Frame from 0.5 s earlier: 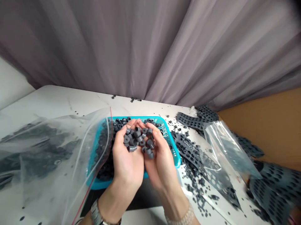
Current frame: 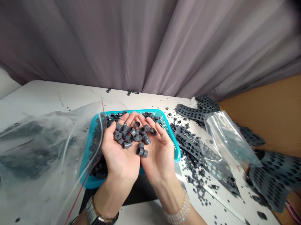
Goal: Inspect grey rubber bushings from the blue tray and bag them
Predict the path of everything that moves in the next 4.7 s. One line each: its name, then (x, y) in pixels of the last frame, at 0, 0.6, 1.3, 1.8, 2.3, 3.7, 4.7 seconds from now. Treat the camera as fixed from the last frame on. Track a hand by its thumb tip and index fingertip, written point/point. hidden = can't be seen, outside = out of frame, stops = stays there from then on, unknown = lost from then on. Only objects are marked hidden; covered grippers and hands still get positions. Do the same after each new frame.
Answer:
handful of grey rubber bushings: (134, 136) (139, 138) (140, 137) (139, 135) (141, 132) (146, 132) (140, 132)
left hand: (116, 122)/(126, 114) (131, 129)/(137, 121) (133, 125)/(137, 118) (131, 124)/(137, 117) (152, 127)/(146, 117) (158, 130)/(153, 119) (149, 125)/(144, 118)
right hand: (155, 125)/(150, 118) (158, 122)/(157, 117) (163, 122)/(159, 113) (152, 133)/(159, 118) (154, 138)/(160, 126) (161, 139)/(164, 119) (159, 128)/(155, 115)

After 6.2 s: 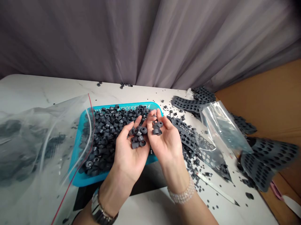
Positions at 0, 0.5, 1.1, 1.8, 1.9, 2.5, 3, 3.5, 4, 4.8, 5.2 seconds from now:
handful of grey rubber bushings: (141, 135) (135, 131) (137, 131) (138, 129) (138, 129) (139, 127) (146, 130) (140, 130) (132, 127) (128, 127) (132, 133)
left hand: (136, 122)/(140, 116) (132, 117)/(138, 111) (133, 119)/(140, 112) (141, 121)/(141, 112) (141, 120)/(141, 113) (140, 118)/(140, 111) (154, 125)/(157, 116) (152, 125)/(151, 116) (129, 114)/(130, 106) (125, 111)/(136, 105) (135, 113)/(150, 111)
right hand: (161, 116)/(162, 110) (160, 108)/(153, 116) (153, 109)/(154, 120) (149, 116)/(146, 116) (152, 113)/(147, 116) (158, 110)/(153, 112) (154, 114)/(148, 119) (150, 112)/(146, 120) (150, 120)/(142, 115) (153, 108)/(143, 119) (152, 111)/(142, 121)

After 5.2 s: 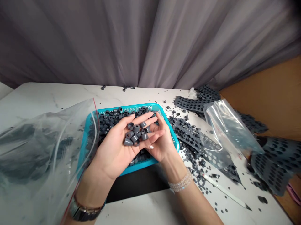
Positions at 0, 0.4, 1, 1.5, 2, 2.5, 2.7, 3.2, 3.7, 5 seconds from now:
handful of grey rubber bushings: (135, 134) (137, 137) (128, 128) (125, 128) (124, 129) (122, 130) (125, 130) (132, 135) (131, 136) hidden
left hand: (137, 115)/(152, 112) (140, 118)/(155, 114) (124, 113)/(135, 103) (120, 114)/(131, 103) (120, 113)/(130, 103) (121, 117)/(126, 108) (127, 118)/(130, 112) (143, 120)/(147, 114) (143, 121)/(142, 125) unknown
right hand: (154, 113)/(145, 123) (151, 115)/(143, 123) (152, 114)/(150, 119) (143, 121)/(134, 114) (148, 115)/(148, 123) (151, 114)/(148, 119) (151, 113)/(147, 120) (148, 114)/(148, 125) (146, 114)/(146, 126) (57, 145)/(69, 144)

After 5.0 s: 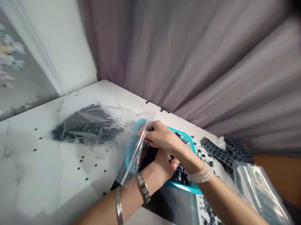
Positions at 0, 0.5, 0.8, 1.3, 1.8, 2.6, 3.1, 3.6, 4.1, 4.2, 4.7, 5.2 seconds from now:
handful of grey rubber bushings: hidden hidden hidden (173, 146) (174, 147) (176, 149) (175, 152) (178, 151) (180, 152) (181, 152) (183, 154) (184, 154)
right hand: (137, 134)/(144, 137) (118, 116)/(117, 113) (144, 119)/(137, 116) (187, 155)/(186, 148) (192, 154)/(191, 148) (186, 164)/(184, 167) (190, 157)/(182, 151) (191, 160)/(190, 161) (199, 151)/(199, 150) (198, 152)/(197, 149) (193, 153)/(188, 151) (194, 151)/(190, 148)

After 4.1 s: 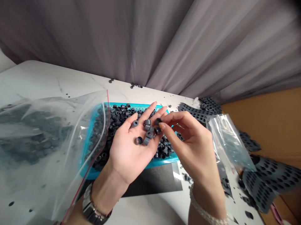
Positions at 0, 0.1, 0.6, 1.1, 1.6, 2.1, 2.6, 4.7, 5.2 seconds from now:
handful of grey rubber bushings: (146, 132) (147, 132) (149, 134) (149, 134) (145, 131) (144, 130) (138, 129) hidden hidden
left hand: (141, 113)/(155, 103) (141, 113)/(155, 103) (152, 117)/(160, 105) (157, 120)/(157, 105) (150, 115)/(158, 104) (142, 110)/(153, 101) (123, 107)/(149, 102) unknown
right hand: (165, 125)/(164, 124) (163, 127)/(162, 124) (159, 129)/(154, 128) (161, 126)/(156, 124) (166, 122)/(161, 119) (164, 129)/(156, 118) (159, 121)/(146, 111) (72, 118)/(65, 116) (119, 107)/(118, 104)

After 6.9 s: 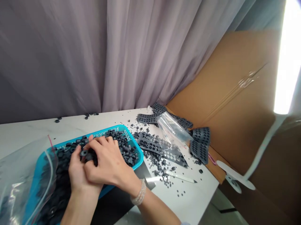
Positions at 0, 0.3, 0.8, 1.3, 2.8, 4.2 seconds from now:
large handful of grey rubber bushings: (89, 156) (92, 154) (92, 152) (98, 152) (79, 154) (78, 155)
left hand: (83, 144)/(93, 139) (82, 145)/(88, 137) (77, 149)/(85, 136) (83, 151)/(92, 140) (70, 150)/(76, 137) (69, 152)/(76, 139)
right hand: (91, 161)/(86, 151) (97, 156)/(90, 147) (119, 138)/(112, 131) (116, 137)/(111, 132) (113, 137)/(111, 129) (116, 133)/(104, 133)

